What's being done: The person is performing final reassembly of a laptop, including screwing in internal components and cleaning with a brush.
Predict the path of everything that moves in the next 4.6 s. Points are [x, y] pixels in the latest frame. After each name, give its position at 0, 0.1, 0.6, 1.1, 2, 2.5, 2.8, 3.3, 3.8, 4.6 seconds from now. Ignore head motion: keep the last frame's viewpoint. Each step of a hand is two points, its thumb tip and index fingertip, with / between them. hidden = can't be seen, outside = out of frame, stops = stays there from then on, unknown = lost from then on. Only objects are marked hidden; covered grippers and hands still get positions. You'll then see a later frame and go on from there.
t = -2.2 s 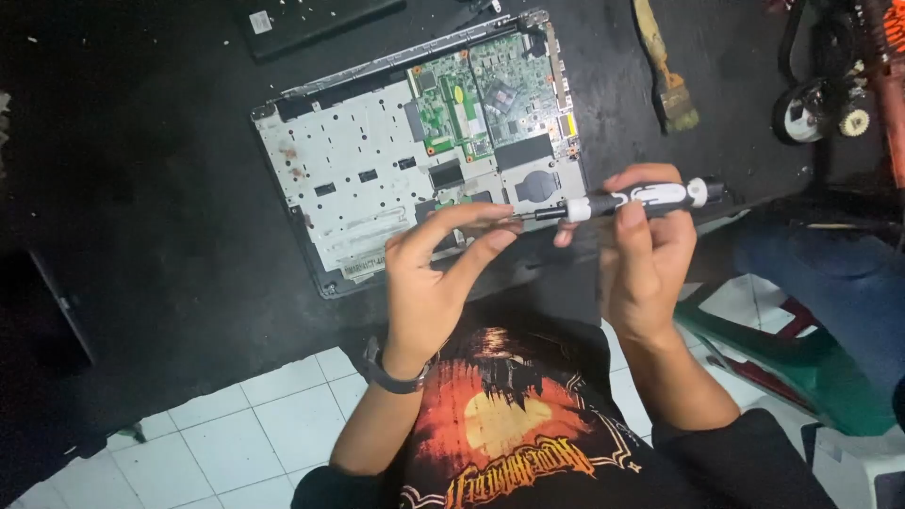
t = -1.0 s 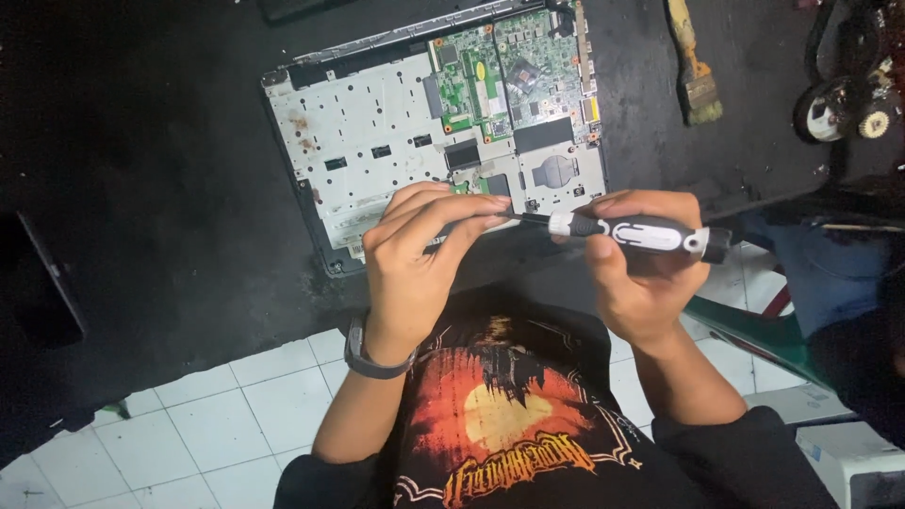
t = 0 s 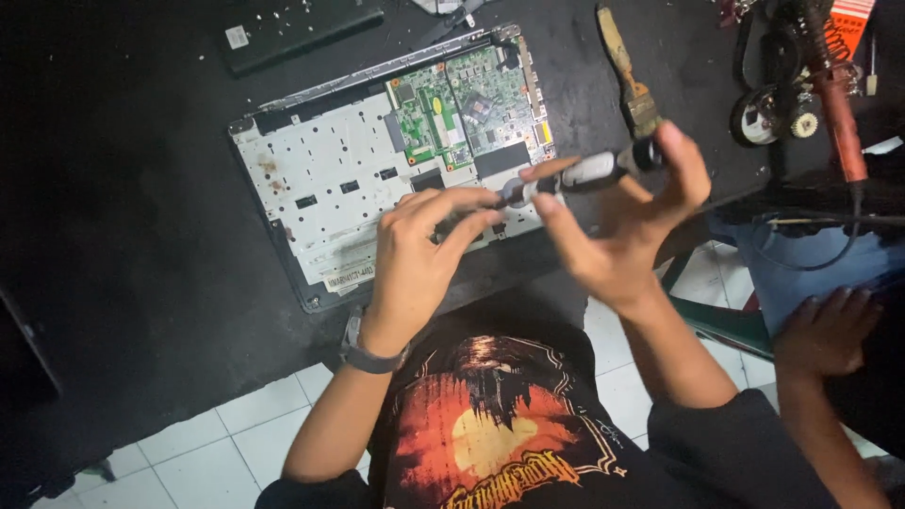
black and white screwdriver: [587, 173] [628, 110] outside outside outside outside stops
left hand: [497, 217]/[498, 202] [500, 207]/[479, 148] [503, 190]/[501, 128] stops
right hand: [545, 193]/[666, 142] [571, 138]/[707, 77] outside outside [503, 22]/outside [504, 23]/outside [508, 14]/outside [496, 20]/outside [510, 16]/outside [514, 22]/outside

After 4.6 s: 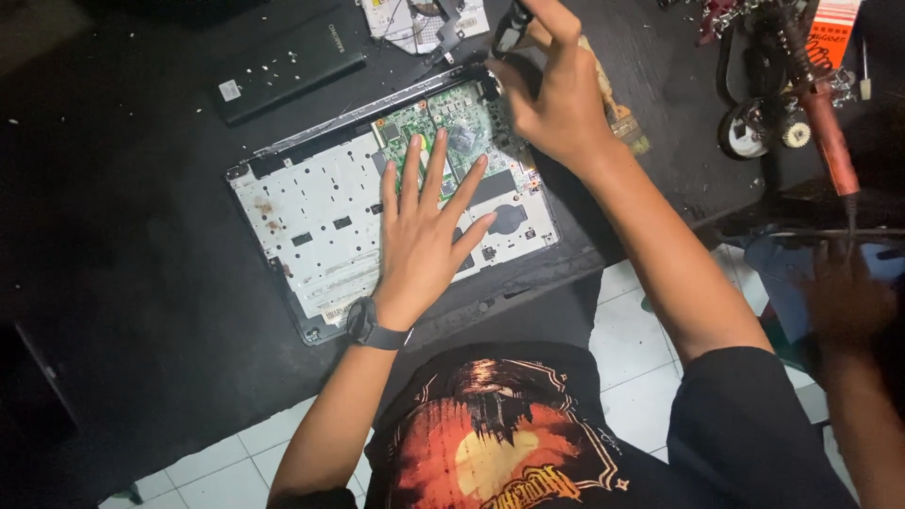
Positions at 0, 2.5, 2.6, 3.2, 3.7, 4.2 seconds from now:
black and white screwdriver: [511, 28] hidden [498, 51] [517, 23] [514, 17] [506, 21]
left hand: [494, 215]/[486, 156] [178, 182]/[197, 196] [379, 262]/[379, 241] [523, 158]/[462, 72] [513, 184]/[465, 70] [514, 185]/[465, 76]

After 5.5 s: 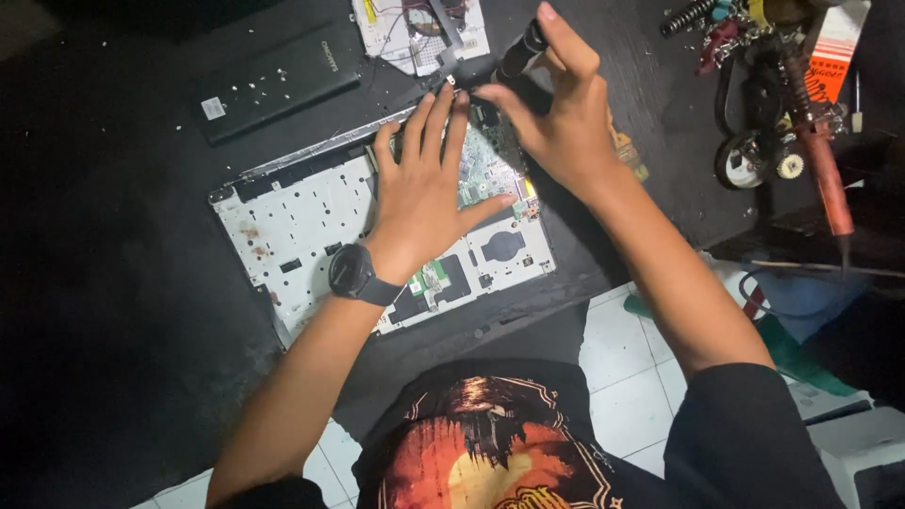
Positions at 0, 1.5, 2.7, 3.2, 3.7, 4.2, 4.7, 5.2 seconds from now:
left hand: [516, 198]/[460, 99] [519, 196]/[462, 96] [519, 198]/[461, 99] [520, 198]/[462, 98] [520, 197]/[461, 96] [519, 197]/[461, 97] [519, 198]/[463, 96] [519, 199]/[485, 111]
right hand: [481, 91]/[546, 22] [496, 82]/[533, 32] [486, 84]/[541, 28] [498, 78]/[536, 30] [495, 79]/[531, 23] [501, 75]/[533, 25] [494, 79]/[533, 35] [491, 85]/[522, 36]

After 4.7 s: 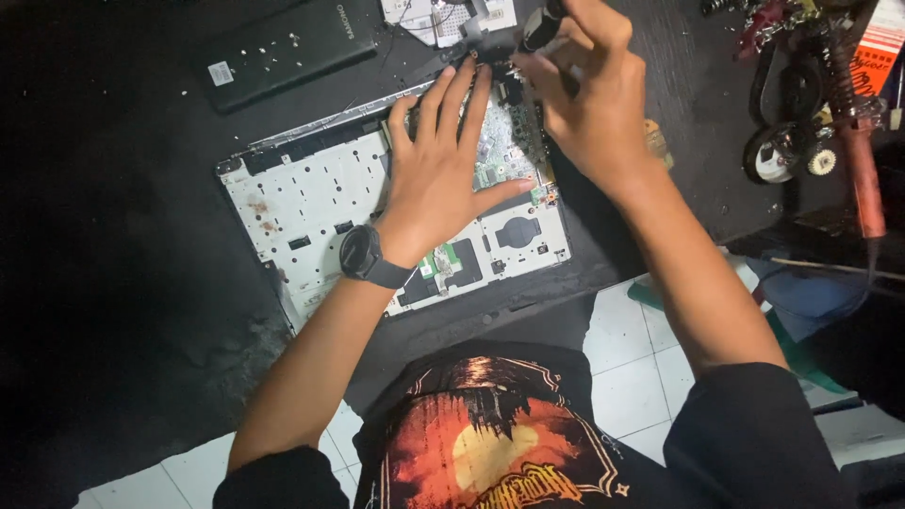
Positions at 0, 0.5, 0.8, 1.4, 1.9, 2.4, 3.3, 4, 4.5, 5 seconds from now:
black and white screwdriver: [539, 30] [532, 32] [546, 24] [547, 25] [610, 27] [560, 40] [585, 150] [544, 269] [520, 267] [517, 243]
left hand: [538, 183]/[485, 71] [537, 184]/[507, 88] [534, 185]/[511, 90] [535, 189]/[502, 92] [524, 194]/[499, 90] [510, 192]/[487, 111] [386, 239]/[384, 219] [358, 256]/[307, 194] [359, 257]/[306, 193] [275, 193]/[224, 128]
right hand: [520, 54]/[569, 7] [517, 60]/[556, 7] [528, 45]/[580, 7] [534, 51]/[580, 7] [596, 39]/outside [516, 81]/[528, 78] [545, 192]/[536, 174] [524, 308]/[508, 289] [502, 309]/[485, 290] [490, 292]/[476, 263]

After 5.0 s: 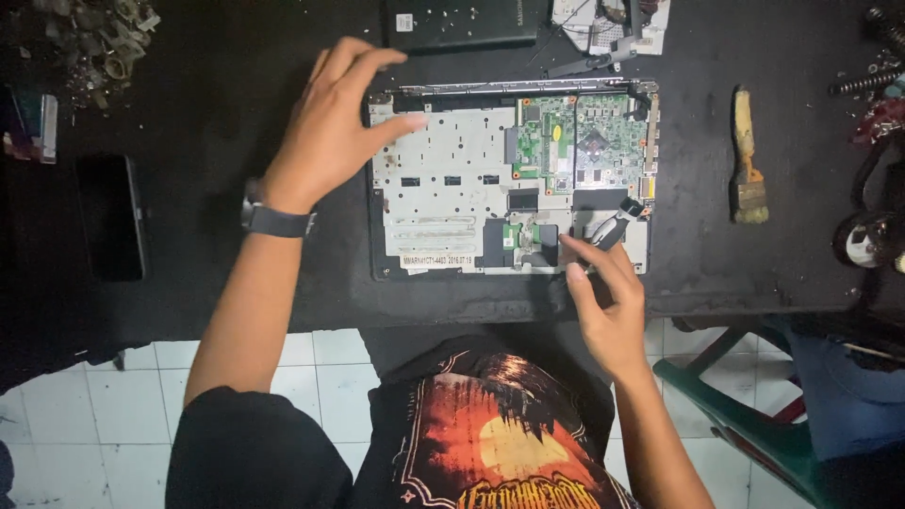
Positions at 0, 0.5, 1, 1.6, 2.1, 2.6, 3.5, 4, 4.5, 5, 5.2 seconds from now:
black and white screwdriver: [609, 232] [608, 232] [608, 232] [604, 237] [619, 248] [656, 260] [637, 277] [585, 165] [384, 42] [389, 54] [378, 57]
tiny metal screw: hidden hidden hidden hidden [446, 33] [521, 239] [517, 239] [459, 178] hidden hidden hidden
left hand: [418, 125]/[402, 59] [396, 145]/[386, 92] [396, 143]/[383, 91] [442, 29]/[430, 19] [443, 39]/[440, 44] [513, 241]/[530, 234] [511, 245]/[530, 231] [424, 226]/[425, 169] [459, 195]/[431, 165] stops
right hand: [571, 268]/[563, 242] [570, 267]/[562, 246] [569, 268]/[563, 246] [565, 272]/[559, 250] [593, 282]/[587, 245] [598, 258]/[770, 271] [550, 268]/[747, 306] [526, 169]/[695, 170] [371, 70]/[397, 6] [375, 77]/[396, 15] [365, 91]/[376, 28]

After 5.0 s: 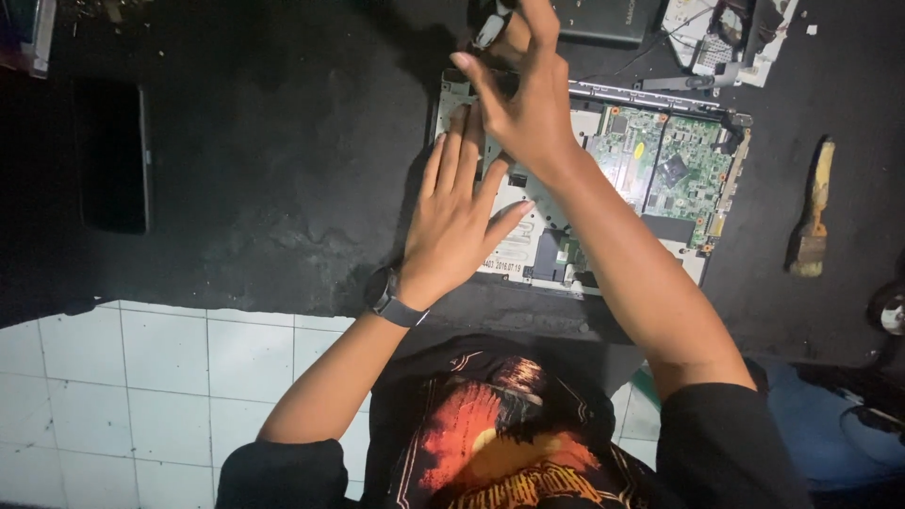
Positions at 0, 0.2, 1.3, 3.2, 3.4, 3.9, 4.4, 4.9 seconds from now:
black and white screwdriver: [491, 31] [479, 33] [481, 34] [461, 55] [460, 57] [465, 52] stops
right hand: [462, 53]/outside [445, 66]/[498, 2] [456, 72]/[498, 0] [454, 64]/[466, 51] [444, 73]/[467, 33] [447, 69]/[461, 8] [442, 68]/[466, 6] [439, 68]/[463, 3]

